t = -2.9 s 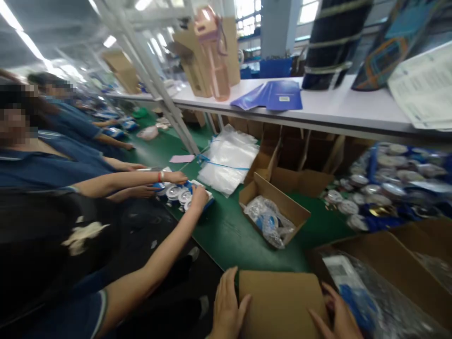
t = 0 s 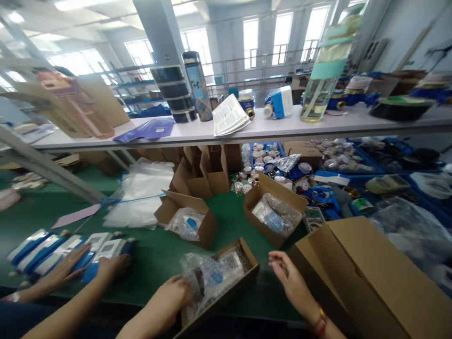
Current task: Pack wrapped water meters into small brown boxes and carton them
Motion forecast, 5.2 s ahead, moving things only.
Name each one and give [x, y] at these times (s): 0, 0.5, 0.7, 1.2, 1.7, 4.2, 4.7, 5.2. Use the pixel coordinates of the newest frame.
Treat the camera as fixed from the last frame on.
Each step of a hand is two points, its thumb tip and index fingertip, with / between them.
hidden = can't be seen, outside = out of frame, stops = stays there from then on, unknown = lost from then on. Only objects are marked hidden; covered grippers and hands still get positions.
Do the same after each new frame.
small brown meter box: [233, 263] [216, 286] [212, 290] [214, 282] [214, 284] hidden [288, 263] [288, 263]
small brown meter box: [274, 213] [274, 213] [274, 213] [274, 213] [274, 213] [218, 260] [224, 280] [220, 274]
right hand: [275, 265]/[270, 260] [236, 275]/[240, 266] [227, 274]/[224, 277] [245, 274]/[243, 271] [225, 265]/[221, 252] [235, 237]/[232, 241] [246, 251]/[242, 261] [239, 249]/[242, 243]

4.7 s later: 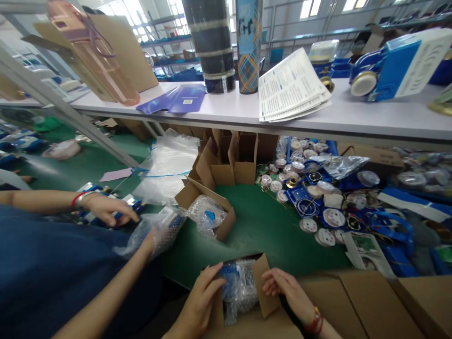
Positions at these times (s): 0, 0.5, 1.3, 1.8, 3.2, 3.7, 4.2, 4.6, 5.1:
small brown meter box: [239, 297] [234, 283] [238, 285] [237, 292] [297, 243] stops
small brown meter box: [206, 213] [206, 213] [206, 213] [206, 213] [213, 304] [243, 318] [232, 314] [234, 318] [238, 316]
right hand: [271, 279]/[263, 285] [260, 266]/[264, 258] [247, 262]/[251, 257] [256, 258]/[259, 252] [242, 247]/[244, 258] [280, 315]/[287, 324] [243, 310]/[243, 310] [220, 320]/[211, 305] [257, 309]/[252, 304]

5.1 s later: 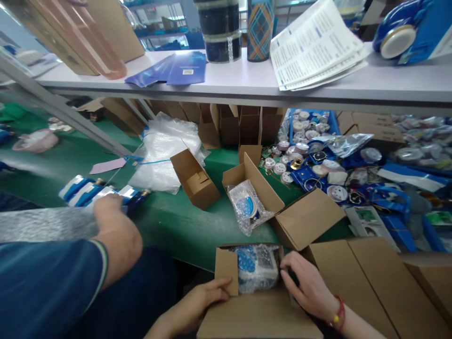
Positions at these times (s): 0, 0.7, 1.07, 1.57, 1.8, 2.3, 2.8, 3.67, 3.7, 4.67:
small brown meter box: [253, 285] [253, 272] [252, 278] [235, 269] [261, 272] [357, 282] [368, 274] stops
small brown meter box: [251, 196] [251, 196] [251, 196] [251, 196] [251, 196] [251, 196] [238, 247] [237, 275] [237, 275] [231, 267]
left hand: [226, 308]/[236, 298] [246, 261]/[244, 248] [242, 258]/[244, 241] [218, 246]/[227, 241] unknown
right hand: [279, 279]/[272, 275] [263, 274]/[263, 246] [267, 268]/[264, 243] [283, 274]/[280, 257] [310, 331]/[306, 285] outside [332, 251]/[312, 232] [258, 277]/[250, 276] [258, 279]/[249, 276] [256, 249]/[251, 235]

